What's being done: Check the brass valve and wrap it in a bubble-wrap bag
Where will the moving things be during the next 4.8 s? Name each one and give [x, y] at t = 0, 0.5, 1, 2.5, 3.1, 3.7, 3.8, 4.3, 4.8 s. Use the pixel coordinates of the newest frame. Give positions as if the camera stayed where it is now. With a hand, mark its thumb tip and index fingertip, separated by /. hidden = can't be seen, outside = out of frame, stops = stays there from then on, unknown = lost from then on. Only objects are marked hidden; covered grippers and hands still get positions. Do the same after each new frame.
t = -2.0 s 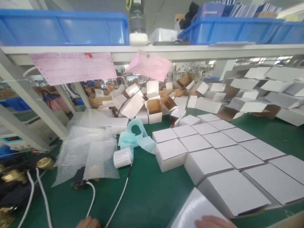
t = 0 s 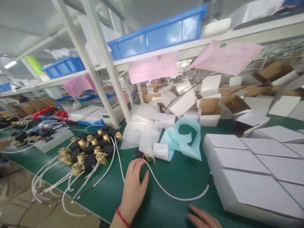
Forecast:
brass valve with black actuator and white cable: [142, 155] [144, 166] [161, 209] [197, 227] outside outside outside [194, 227] [181, 168]
left hand: [146, 170]/[147, 162] [146, 173]/[146, 161] [155, 217]/[151, 184] outside/[184, 200] outside/[189, 212] outside/[189, 214] outside/[189, 213] outside/[187, 205] [164, 173]/[177, 153]

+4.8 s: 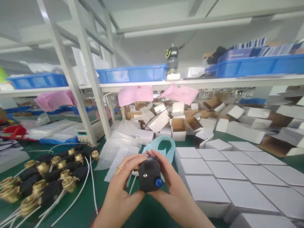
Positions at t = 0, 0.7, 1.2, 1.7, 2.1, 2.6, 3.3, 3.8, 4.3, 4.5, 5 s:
brass valve with black actuator and white cable: [150, 174] [141, 169] [143, 170] [148, 184] [147, 189] stops
left hand: [139, 184]/[147, 163] [129, 177]/[135, 153] [132, 181]/[141, 159] [142, 192]/[145, 176] [140, 198]/[145, 179] [142, 197]/[145, 179] [141, 199]/[145, 179] [141, 198]/[145, 179] [141, 198]/[145, 180] stops
right hand: [146, 188]/[151, 154] [135, 186]/[142, 144] [140, 187]/[143, 154] [146, 196]/[148, 174] [144, 200]/[147, 178] [145, 198]/[147, 177] stops

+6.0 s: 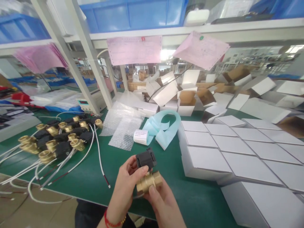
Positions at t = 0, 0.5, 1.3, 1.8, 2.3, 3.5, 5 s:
brass valve with black actuator and white cable: [148, 171] [149, 173] [141, 181] [131, 193] [133, 182] [133, 182] [143, 180]
left hand: [148, 165]/[145, 159] [140, 168]/[155, 166] [135, 167]/[138, 164] [125, 177]/[135, 171] [129, 171]/[130, 165] [124, 171]/[128, 167] [132, 174]/[136, 169]
right hand: [151, 185]/[145, 173] [147, 190]/[148, 184] [151, 195]/[153, 198] [163, 191]/[158, 193] [150, 216]/[147, 225] [157, 201]/[148, 198] [152, 188]/[150, 200]

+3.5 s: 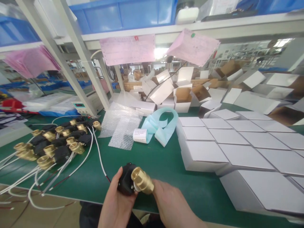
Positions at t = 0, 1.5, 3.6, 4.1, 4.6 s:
brass valve with black actuator and white cable: [135, 180] [144, 177] hidden [174, 172] [176, 168]
bubble-wrap bag: [124, 133] [124, 133] [102, 153] [135, 173] [141, 165]
left hand: [126, 170]/[129, 166] [134, 173]/[137, 167] [96, 139]/[92, 144] [120, 155]/[119, 163] [147, 173]/[148, 161]
right hand: [160, 196]/[151, 194] [154, 183]/[153, 194] unknown

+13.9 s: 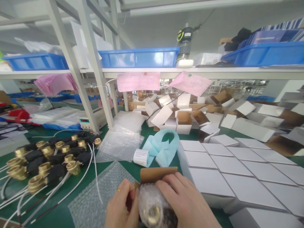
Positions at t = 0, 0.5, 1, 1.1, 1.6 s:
brass valve with black actuator and white cable: [157, 209] [161, 199] [164, 192] [166, 191] [163, 192]
bubble-wrap bag: [154, 203] [158, 193] [160, 184] [157, 182] [153, 183]
open cardboard box with brown interior: [158, 187] [158, 182] stops
left hand: [134, 189]/[132, 202] [150, 205]/[155, 196] [158, 201]/[166, 191] [163, 202]/[171, 190] [179, 202]/[174, 200]
right hand: [163, 209]/[157, 192] [175, 204]/[162, 188] [180, 198]/[168, 200] [180, 204]/[174, 191] [167, 211]/[166, 180]

